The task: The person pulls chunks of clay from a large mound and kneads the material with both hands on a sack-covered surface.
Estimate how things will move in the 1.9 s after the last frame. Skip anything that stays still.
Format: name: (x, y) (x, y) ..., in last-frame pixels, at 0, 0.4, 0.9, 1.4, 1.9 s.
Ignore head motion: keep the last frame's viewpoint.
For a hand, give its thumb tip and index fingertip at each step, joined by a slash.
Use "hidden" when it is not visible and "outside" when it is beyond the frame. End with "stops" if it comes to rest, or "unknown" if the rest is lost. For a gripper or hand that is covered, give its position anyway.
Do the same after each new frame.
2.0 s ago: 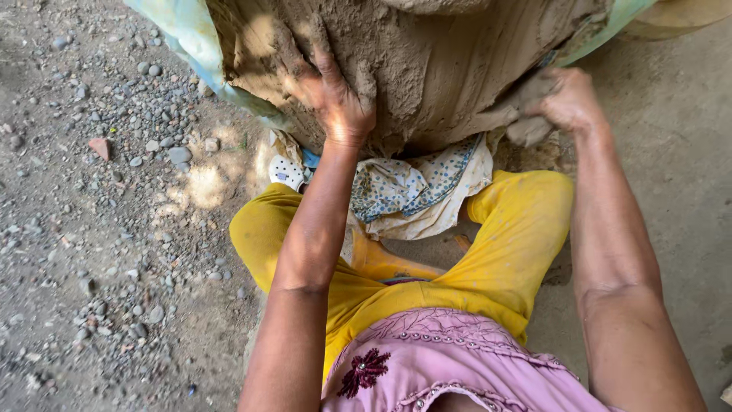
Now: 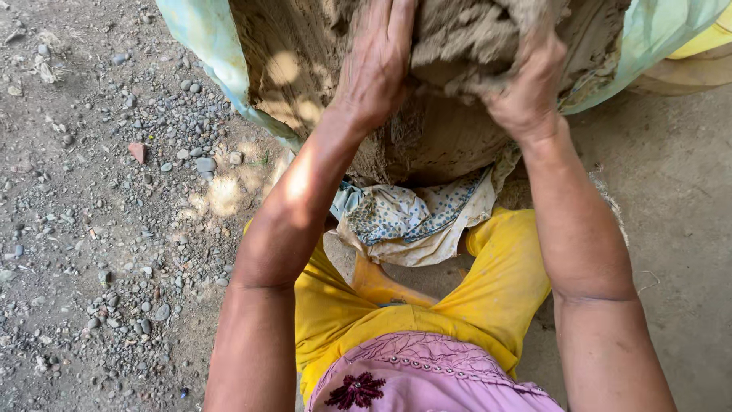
lump of brown clay: (469, 40) (456, 29) (473, 58) (486, 16) (463, 80)
left hand: (426, 82)/outside (409, 36)/outside (427, 92)/(454, 5) (439, 25)/outside (430, 82)/(469, 38)
right hand: (450, 85)/outside (491, 55)/outside (467, 106)/(502, 28) (519, 6)/outside (439, 110)/(480, 59)

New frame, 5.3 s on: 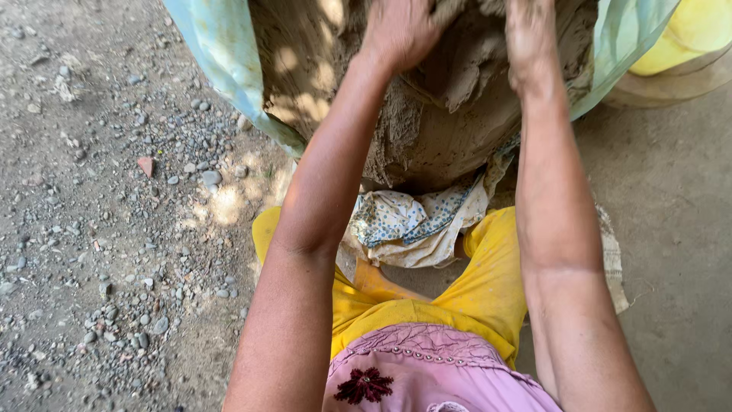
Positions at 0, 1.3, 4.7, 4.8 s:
lump of brown clay: (469, 34) (484, 45) (494, 35) (492, 37)
left hand: outside (446, 67)/(455, 0) unknown
right hand: outside (474, 76)/(511, 16) (500, 50)/(530, 6) (502, 67)/(536, 11)

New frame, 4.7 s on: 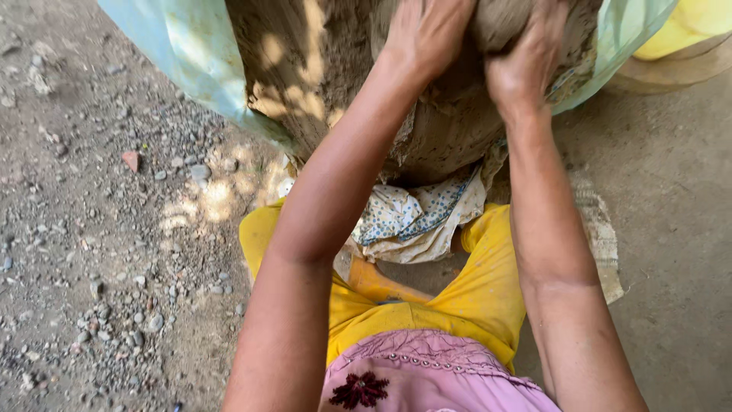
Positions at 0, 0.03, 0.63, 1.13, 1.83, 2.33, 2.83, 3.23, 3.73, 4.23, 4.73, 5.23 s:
lump of brown clay: (494, 25) (492, 28) (483, 57) (483, 60) (462, 59) (398, 104) (417, 70) (435, 77) (457, 120) (442, 57) (430, 111) (446, 58)
right hand: (500, 41)/outside (502, 60)/outside (494, 78)/(516, 40) (490, 85)/(519, 41) (489, 89)/(514, 51) (438, 149)/(470, 121) (452, 109)/(476, 67) (450, 101)/(462, 58) (447, 157)/(480, 111) (437, 114)/(447, 88) (424, 165)/(472, 54) (440, 63)/(475, 22)

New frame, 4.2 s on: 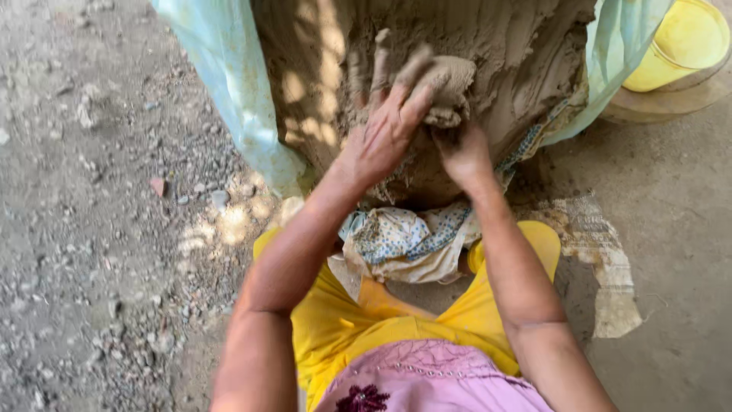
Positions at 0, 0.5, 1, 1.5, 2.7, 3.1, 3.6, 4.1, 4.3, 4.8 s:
lump of brown clay: (440, 89) (431, 134) (445, 91) (434, 134) (444, 127) (450, 85) (455, 76) stops
left hand: (418, 129)/(442, 78) (426, 172)/(408, 93) (401, 85)/(411, 56) (421, 172)/(413, 94) (428, 160)/(421, 92) (409, 80)/(420, 50) (429, 85)/(418, 56) (442, 66)/(415, 50) (438, 64)/(418, 42) (442, 66)/(420, 43)
right hand: (438, 138)/(447, 116) (426, 182)/(466, 86) (440, 95)/(468, 59) (417, 183)/(468, 117) (436, 166)/(495, 114) (441, 95)/(487, 59) (462, 117)/(499, 69) (445, 117)/(448, 95) (455, 122)/(447, 91) (448, 139)/(453, 129)

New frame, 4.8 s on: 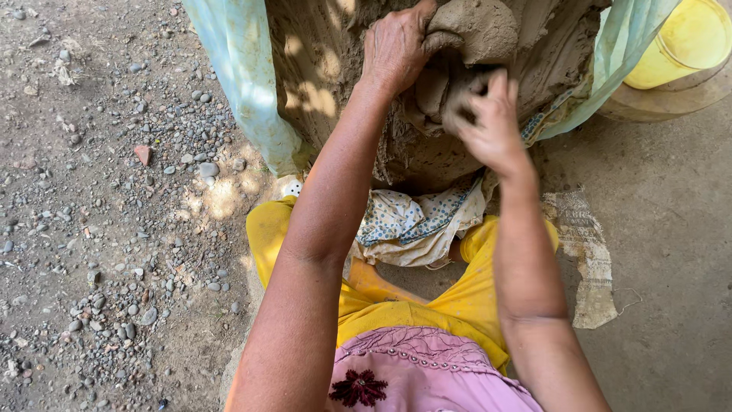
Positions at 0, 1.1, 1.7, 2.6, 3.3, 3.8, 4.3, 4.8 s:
lump of brown clay: (469, 44) (466, 44) (461, 79) (469, 47) (460, 76) (464, 68) (462, 77) (465, 79)
left hand: (456, 36)/(434, 10) (456, 39)/(440, 5) (436, 99)/(435, 42) (417, 45)/(424, 27) (421, 67)/(437, 46) (441, 96)/(434, 36) (426, 69)/(446, 43) (456, 109)/(446, 27)

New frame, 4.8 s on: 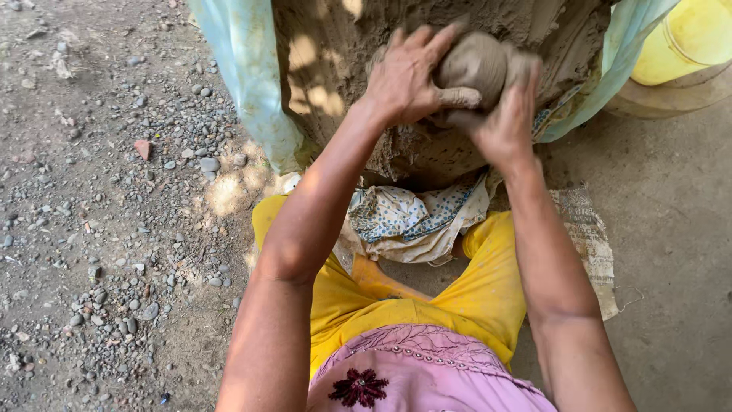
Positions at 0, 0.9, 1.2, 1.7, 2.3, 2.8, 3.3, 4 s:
lump of brown clay: (471, 71) (478, 46) (476, 93) (478, 53) (475, 103) (480, 57) (484, 56) (479, 45)
left hand: (461, 102)/(452, 17) (435, 32)/(451, 3) (450, 101)/(467, 14) (439, 31)/(451, 17) (452, 119)/(478, 54) (452, 28)/(462, 20) (467, 41)/(461, 26) (486, 28)/(470, 3)
right hand: (469, 107)/(510, 50) (506, 53)/(516, 2) (456, 126)/(503, 79) (487, 49)/(501, 31) (452, 133)/(503, 88) (501, 52)/(507, 38) (489, 88)/(546, 42) (488, 40)/(513, 17)

